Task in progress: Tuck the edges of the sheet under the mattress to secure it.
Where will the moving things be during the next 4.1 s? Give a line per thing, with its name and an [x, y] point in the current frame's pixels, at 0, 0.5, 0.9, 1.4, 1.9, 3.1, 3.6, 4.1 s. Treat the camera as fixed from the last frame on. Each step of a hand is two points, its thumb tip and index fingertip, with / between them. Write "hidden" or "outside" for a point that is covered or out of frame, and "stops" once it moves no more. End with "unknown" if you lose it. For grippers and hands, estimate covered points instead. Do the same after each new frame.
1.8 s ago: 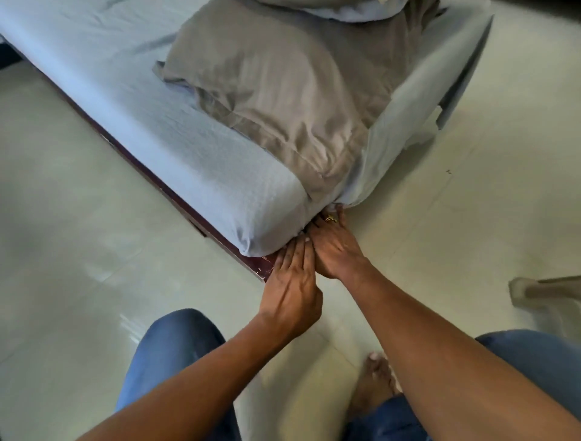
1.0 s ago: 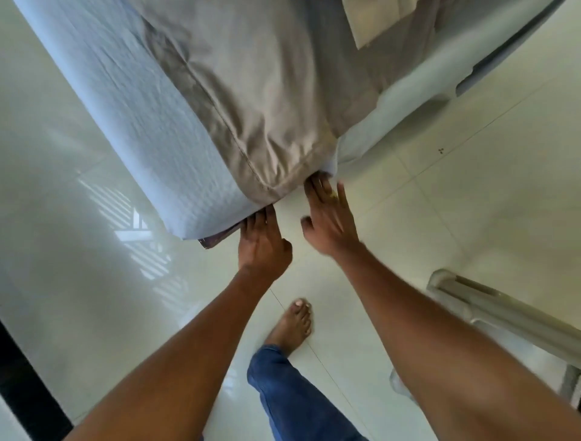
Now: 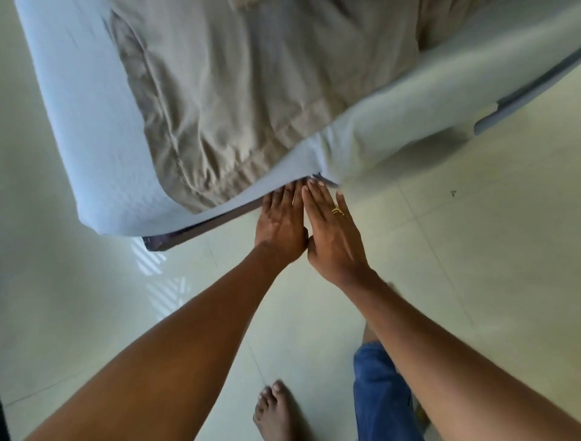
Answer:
light blue-grey bed sheet: [295, 162] [351, 130] [378, 112] [386, 103] [413, 97] [459, 64] [456, 68] [463, 60]
left hand: [308, 221]/[300, 179] [332, 193]/[322, 164] [327, 211]/[338, 169] [349, 204]/[352, 163] [371, 175]/[384, 142] [436, 155]/[437, 114] [463, 149]/[455, 110] [504, 164]/[489, 125]
right hand: [315, 233]/[312, 188] [353, 222]/[347, 178] [360, 192]/[346, 158] [380, 175]/[369, 142] [403, 171]/[395, 132] [456, 139]/[440, 113] [527, 164]/[513, 117] [509, 145]/[501, 93]

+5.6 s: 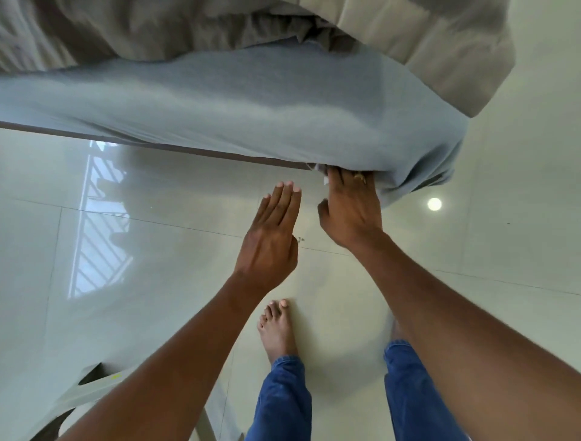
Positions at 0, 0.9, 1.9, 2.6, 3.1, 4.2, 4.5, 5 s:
light blue-grey bed sheet: [272, 109] [273, 107] [299, 110] [297, 125] [420, 93] [450, 61] [444, 67] [444, 66]
left hand: [281, 233]/[292, 190] [347, 200]/[346, 163] [361, 242]/[376, 202] [410, 222]/[415, 176] [438, 190]/[422, 155] [435, 181]/[436, 162] [393, 172]/[409, 147] [440, 186]/[443, 172]
right hand: [328, 206]/[333, 166] [354, 200]/[361, 170] [415, 234]/[417, 183] [421, 174]/[409, 147] [479, 155]/[467, 117] [497, 120]/[494, 115] [480, 172]/[479, 168] [492, 164]/[496, 161]

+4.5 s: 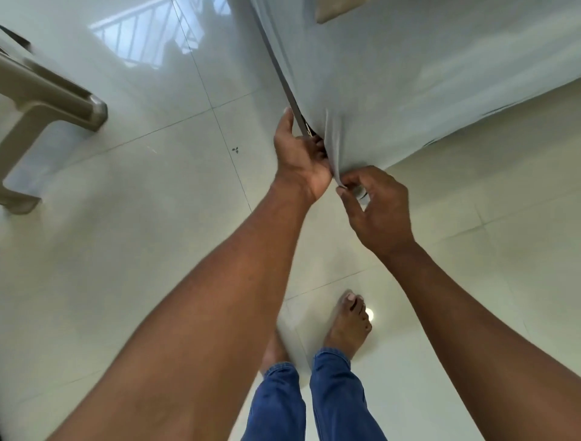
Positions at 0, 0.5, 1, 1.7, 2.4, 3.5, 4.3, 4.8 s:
light blue-grey bed sheet: [399, 73] [396, 64] [398, 65] [390, 74] [392, 86] [416, 67] [459, 38] [452, 37]
left hand: [297, 107]/[336, 128] [310, 156]/[324, 153] [317, 155]/[348, 155] [276, 150]/[294, 161] [298, 167]/[313, 140] [317, 193]/[336, 163] [373, 173]/[378, 132] [393, 157]/[367, 146]
right hand: [343, 185]/[346, 184] [355, 191]/[360, 192] [330, 177]/[335, 180] [318, 169]/[323, 171] [324, 201]/[330, 155] [343, 187]/[342, 147] [412, 192]/[411, 145] [429, 166]/[425, 122]

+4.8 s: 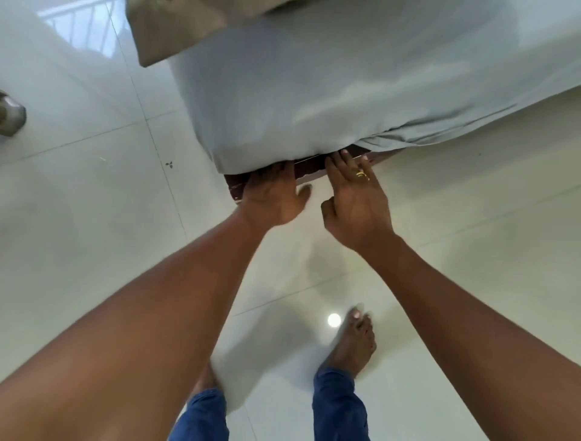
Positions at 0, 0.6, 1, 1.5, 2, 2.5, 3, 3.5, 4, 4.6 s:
light blue-grey bed sheet: [354, 77] [386, 63] [403, 55] [412, 51] [436, 41] [468, 35] [491, 34] [509, 21] [543, 9] outside
left hand: [304, 190]/[283, 175] [334, 198]/[320, 159] [388, 174]/[379, 136] [407, 164]/[391, 134] [443, 163]/[438, 125] [469, 169]/[467, 135] [487, 142]/[490, 103] [503, 126]/[498, 85] [543, 108]/[521, 89] outside/[574, 59]
right hand: [334, 202]/[333, 158] [386, 155]/[389, 136] [425, 170]/[416, 135] [430, 152]/[426, 117] [462, 141]/[447, 113] [473, 135]/[468, 107] [512, 99]/[492, 105] [535, 111]/[526, 85] outside outside

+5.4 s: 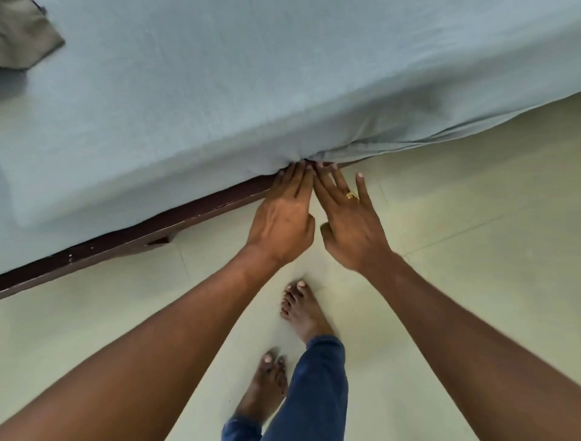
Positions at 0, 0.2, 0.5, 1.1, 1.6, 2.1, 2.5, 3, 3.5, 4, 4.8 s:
light blue-grey bed sheet: [281, 91] [279, 99] [287, 94] [302, 86] [319, 88] [359, 60] [399, 42] [423, 34] [451, 33] [483, 9] outside
left hand: [300, 213]/[303, 167] [325, 197]/[318, 151] [308, 238]/[313, 196] [332, 194]/[325, 148] [363, 187]/[356, 146] [384, 187]/[381, 147] [416, 170]/[407, 126] [448, 146]/[435, 106] [498, 109]/[473, 108] [508, 119]/[502, 80] [566, 104]/[568, 55]
right hand: [333, 224]/[322, 173] [346, 210]/[341, 166] [348, 188]/[338, 147] [384, 205]/[376, 157] [381, 171]/[370, 131] [404, 169]/[399, 122] [438, 134]/[427, 119] [483, 140]/[473, 107] [511, 138]/[507, 97] [548, 130]/[537, 94] outside

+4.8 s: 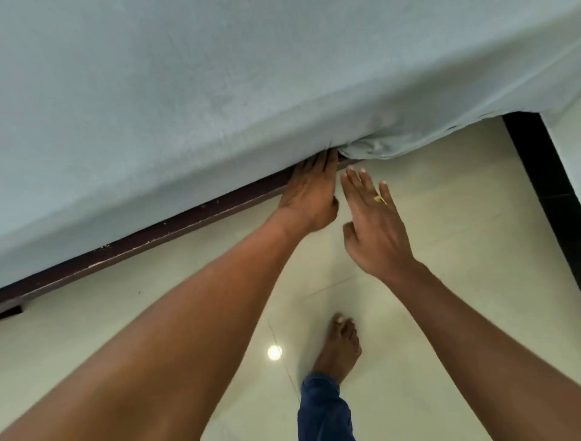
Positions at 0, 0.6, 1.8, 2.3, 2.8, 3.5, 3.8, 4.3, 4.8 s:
light blue-grey bed sheet: [268, 95] [332, 64] [413, 36] [434, 37] [439, 26] [457, 1] outside outside outside
left hand: [333, 194]/[330, 145] [375, 180]/[368, 133] [453, 139]/[452, 105] [468, 136]/[464, 100] [516, 110]/[502, 82] [543, 113]/[544, 73] [557, 96]/[560, 57] [553, 102]/[564, 64] outside
right hand: [354, 222]/[352, 172] [399, 185]/[399, 135] [483, 140]/[472, 94] [507, 130]/[496, 88] [560, 123]/[546, 83] [556, 86]/[540, 66] outside outside/[575, 44] outside

